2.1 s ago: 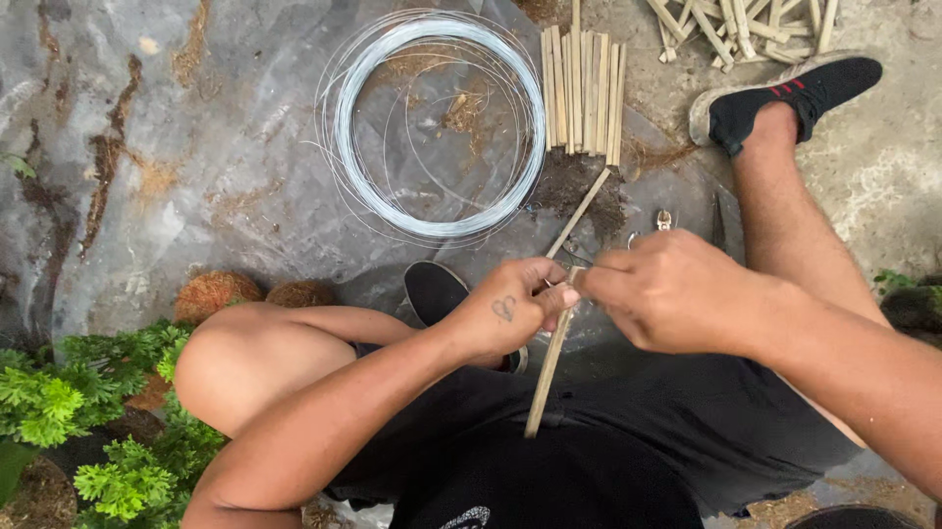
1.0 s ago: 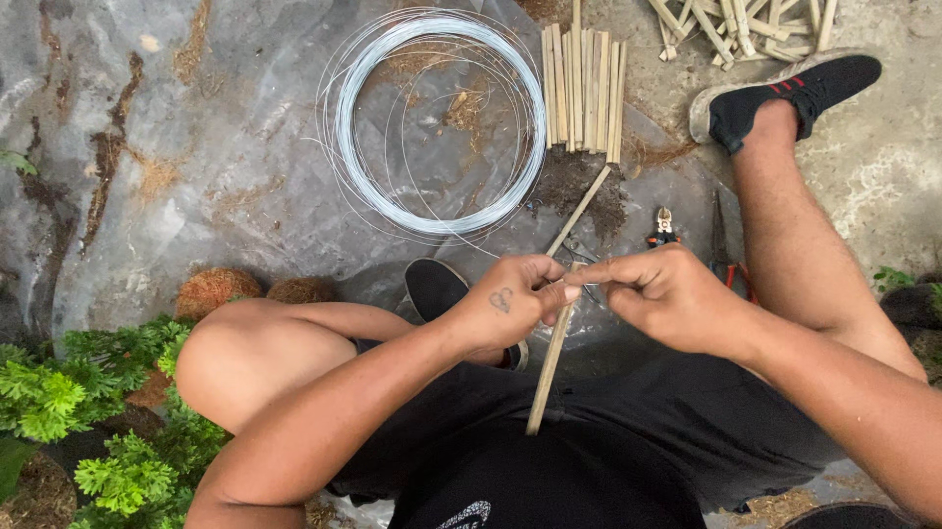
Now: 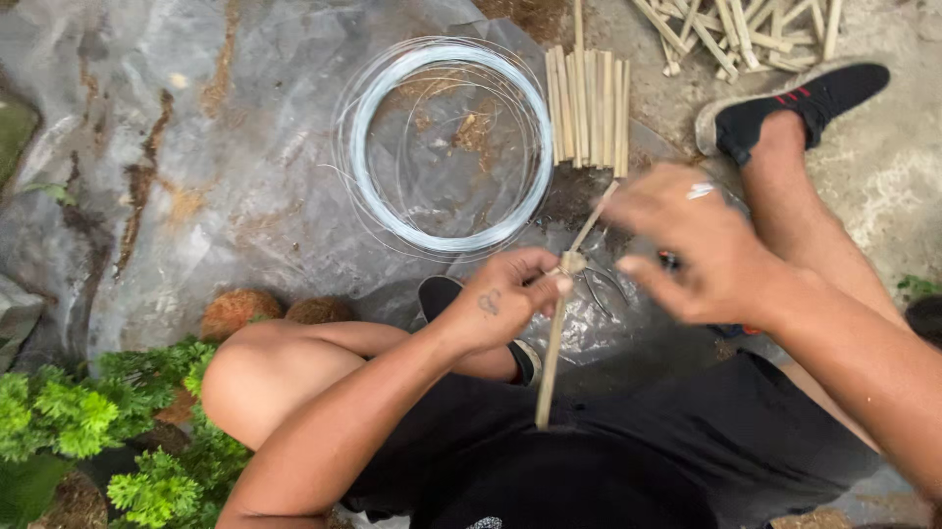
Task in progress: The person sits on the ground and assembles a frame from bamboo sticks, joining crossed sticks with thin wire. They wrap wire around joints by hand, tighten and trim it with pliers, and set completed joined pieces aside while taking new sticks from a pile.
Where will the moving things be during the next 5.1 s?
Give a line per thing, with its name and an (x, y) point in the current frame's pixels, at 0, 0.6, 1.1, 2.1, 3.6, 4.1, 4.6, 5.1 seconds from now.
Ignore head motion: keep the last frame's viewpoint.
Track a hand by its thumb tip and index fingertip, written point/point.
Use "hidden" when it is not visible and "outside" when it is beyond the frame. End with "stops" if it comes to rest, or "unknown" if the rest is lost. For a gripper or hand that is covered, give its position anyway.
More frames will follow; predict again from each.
wire-joined bamboo sticks: (556, 335) (517, 300) (492, 276) (502, 300) (505, 306) (505, 299) (505, 297) (506, 284)
orange and black wire cutters: (670, 262) (677, 255) (580, 280) (583, 270) (574, 263) (576, 258) (579, 259) (669, 249)
left hand: (569, 283)/(567, 290) (527, 251)/(523, 255) (525, 244)/(517, 237) (538, 265)/(526, 266) (533, 260)/(525, 262) (526, 254)/(518, 255) (526, 249)/(515, 248) (520, 246)/(513, 241)
right hand: (628, 261)/(604, 215) (643, 266)/(683, 262) (584, 321)/(565, 298) (616, 290)/(600, 227) (597, 288)/(593, 247) (600, 272)/(595, 230) (586, 284)/(587, 237) (650, 253)/(683, 220)

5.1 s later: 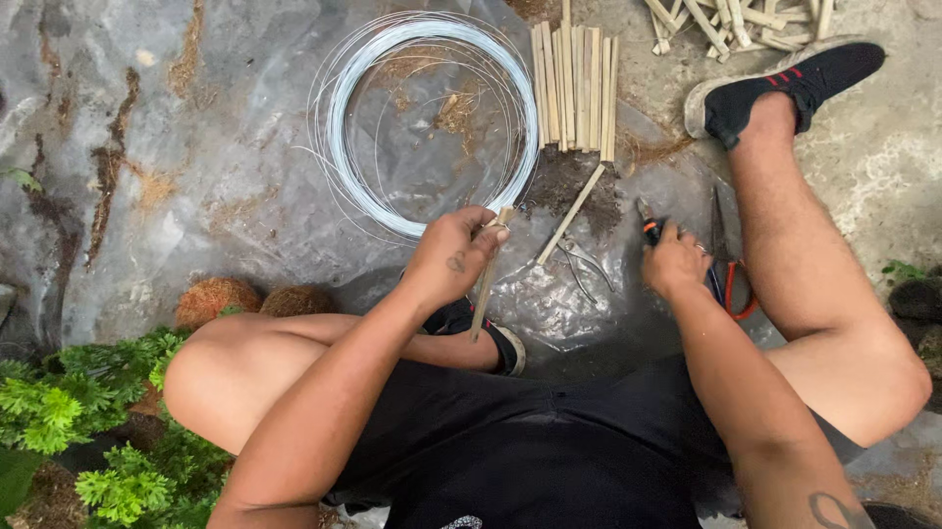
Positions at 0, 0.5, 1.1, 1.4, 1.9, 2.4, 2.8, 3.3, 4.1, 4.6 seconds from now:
wire-joined bamboo sticks: (489, 272) (467, 250) (437, 245) (436, 246) (436, 244) (440, 245) (436, 250) (443, 229) (440, 237) (437, 240)
gray steel pliers: (583, 266) (586, 261) (517, 275) (499, 279) (496, 277) (517, 263) (524, 252) (544, 299) (523, 296) (517, 280)
left hand: (502, 232)/(495, 227) (495, 223)/(492, 209) (485, 227)/(482, 230) (484, 240)/(483, 231) (475, 245)/(479, 234) (483, 241)/(476, 230) (478, 251)/(477, 243) (488, 225)/(493, 201) (487, 238)/(494, 209) (468, 238)/(494, 213)
right hand: (637, 240)/(671, 206) (586, 284)/(601, 260) (561, 311)/(531, 253) (563, 307)/(533, 238) (564, 302)/(536, 233) (546, 289)/(534, 278) (579, 264)/(565, 229) (561, 323)/(534, 316) (568, 318)/(520, 285) (561, 307)/(526, 263)

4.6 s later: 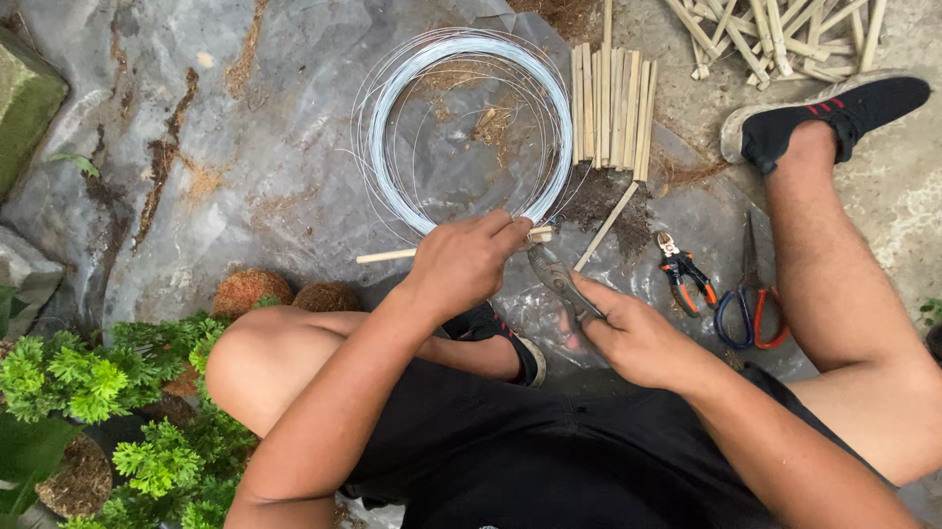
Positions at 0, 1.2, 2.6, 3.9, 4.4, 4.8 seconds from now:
wire-joined bamboo sticks: (468, 247) (479, 240) (468, 251) (493, 245) stops
gray steel pliers: (564, 288) (558, 307) (568, 280) (565, 301) (560, 302) (563, 294)
left hand: (499, 248)/(526, 225) (511, 226)/(515, 204) (514, 249)/(529, 226) (524, 239)/(535, 213) (525, 238)/(533, 211) (522, 234)/(527, 207)
right hand: (586, 321)/(553, 276) (587, 336)/(545, 308) (596, 322)/(576, 260) (591, 337)/(532, 290) (578, 333)/(521, 295) (576, 324)/(525, 288)

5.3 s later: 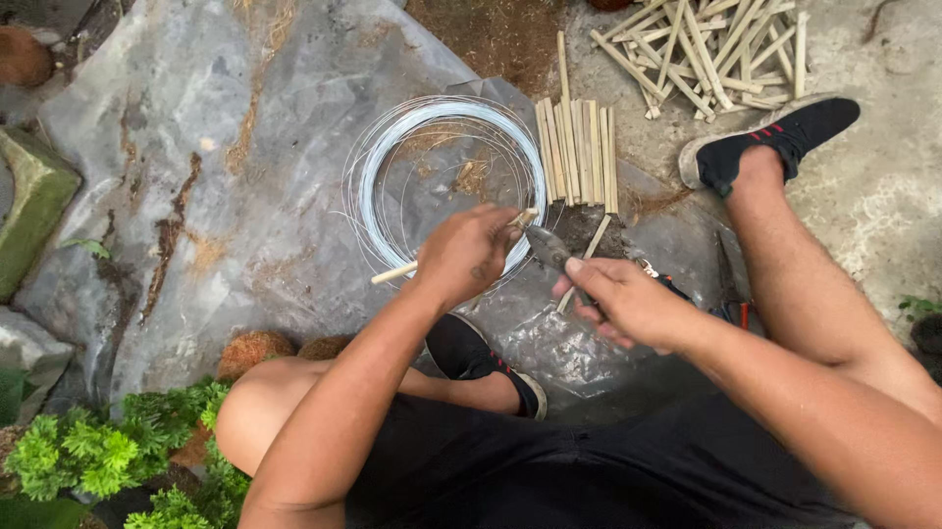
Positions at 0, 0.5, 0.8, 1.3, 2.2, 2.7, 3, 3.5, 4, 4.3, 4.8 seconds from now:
wire-joined bamboo sticks: (468, 247) (482, 260) (505, 245) (509, 254) (479, 251) (479, 254) (491, 239) (502, 244) (502, 245) (489, 252) (489, 268)
gray steel pliers: (558, 256) (559, 237) (581, 267) (562, 284) (579, 262) (567, 241) (581, 283) (569, 277) (579, 269) (581, 256) (564, 240)
left hand: (514, 231)/(521, 218) (505, 233)/(509, 231) (512, 218)/(512, 200) (517, 236)/(523, 208) (525, 239)/(537, 210) (513, 236)/(524, 204) (524, 223)/(531, 191) (525, 228)/(535, 195) (531, 231)/(537, 197) (530, 232)/(534, 202) (515, 240)/(523, 217)
right hand: (572, 265)/(559, 296) (598, 261)/(596, 230) (577, 286)/(555, 289) (582, 295)/(534, 287) (582, 294)/(564, 291) (599, 277)/(596, 232) (600, 303)/(553, 277) (587, 301)/(553, 274) (585, 296)/(564, 293) (600, 289)/(583, 257) (612, 265)/(579, 221)

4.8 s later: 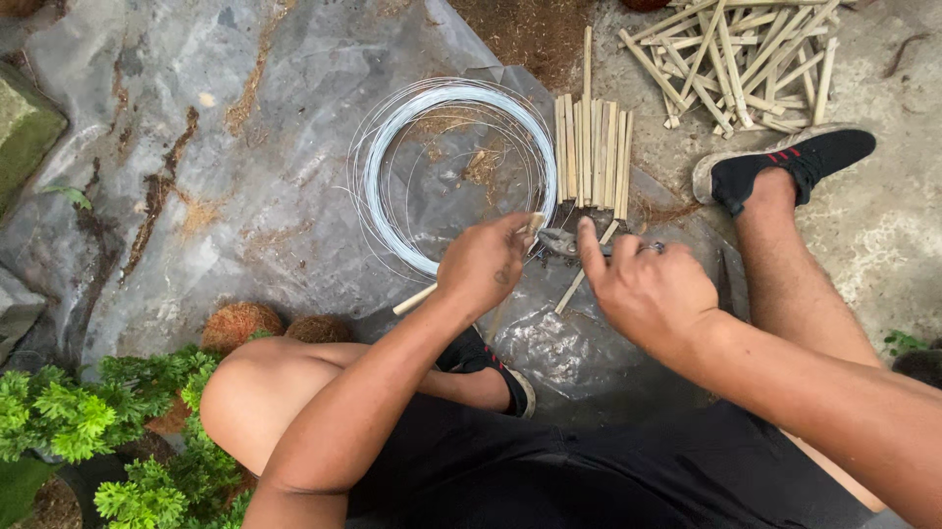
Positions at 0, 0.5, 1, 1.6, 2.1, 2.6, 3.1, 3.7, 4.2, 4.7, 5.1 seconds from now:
wire-joined bamboo sticks: (493, 264) (533, 263) (538, 264) (526, 293) (514, 289) (508, 234) (490, 232) (531, 190) (533, 206) (530, 212) (526, 219)
orange and black wire cutters: (667, 290) (667, 290) (667, 290) (667, 290) (667, 290) (667, 290) (674, 296) hidden hidden hidden (633, 295)
gray steel pliers: (571, 244) hidden (683, 289) hidden hidden (645, 310) (646, 334) stops
left hand: (523, 239)/(533, 216) (526, 222)/(530, 203) (535, 242)/(542, 217) (539, 259)/(547, 238) (527, 254)/(538, 231) (495, 213)/(508, 203) (478, 184)/(507, 197) (520, 232)/(529, 190) (530, 238)/(538, 203) (533, 237)/(537, 204) (538, 234)/(537, 208)
right hand: (618, 275)/(590, 226) (621, 284)/(599, 281) (596, 308)/(565, 294) (600, 319)/(569, 292) (637, 313)/(588, 248) (598, 331)/(601, 298) (637, 318)/(672, 291) (564, 322)/(545, 273) (553, 314)/(548, 249) (551, 310)/(545, 283) (539, 304)/(539, 297)

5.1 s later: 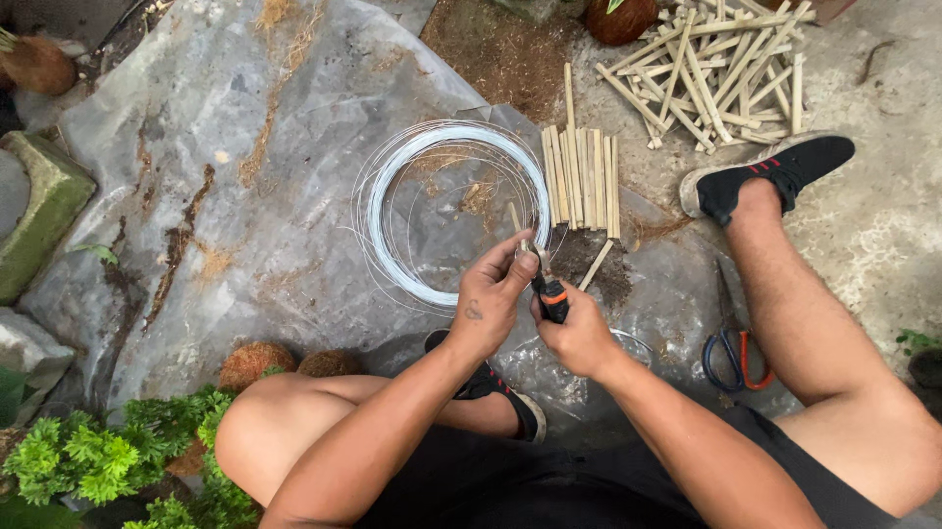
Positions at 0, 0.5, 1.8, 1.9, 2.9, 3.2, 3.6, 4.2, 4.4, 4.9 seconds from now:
wire-joined bamboo sticks: (521, 242) (520, 259) (521, 246) (527, 252) (524, 241) (519, 246) (509, 269) (510, 277) (494, 266) (471, 253)
orange and black wire cutters: (549, 292) (543, 283) (553, 288) (569, 278) (576, 277) (590, 278) (670, 299) stops
single bamboo stick: (590, 272) (590, 272) (590, 272) (590, 272) (590, 272) (590, 272) (590, 272) (590, 272) (590, 272) (613, 245)
left hand: (533, 256)/(532, 232) (506, 242)/(525, 230) (491, 243)/(520, 225) (489, 243)/(519, 221) (476, 241)/(516, 218) (467, 237)/(510, 221) (439, 218)/(508, 241) (474, 230)/(483, 242) (427, 220)/(471, 229) (407, 225)/(453, 224)
right hand: (541, 324)/(540, 317) (534, 324)/(530, 310) (546, 316)/(572, 255) (551, 312)/(582, 248) (554, 307)/(596, 243) (575, 306)/(596, 256) (650, 307)/(688, 298) (619, 287)/(602, 277) (576, 294)/(579, 299) (569, 278)/(593, 275)

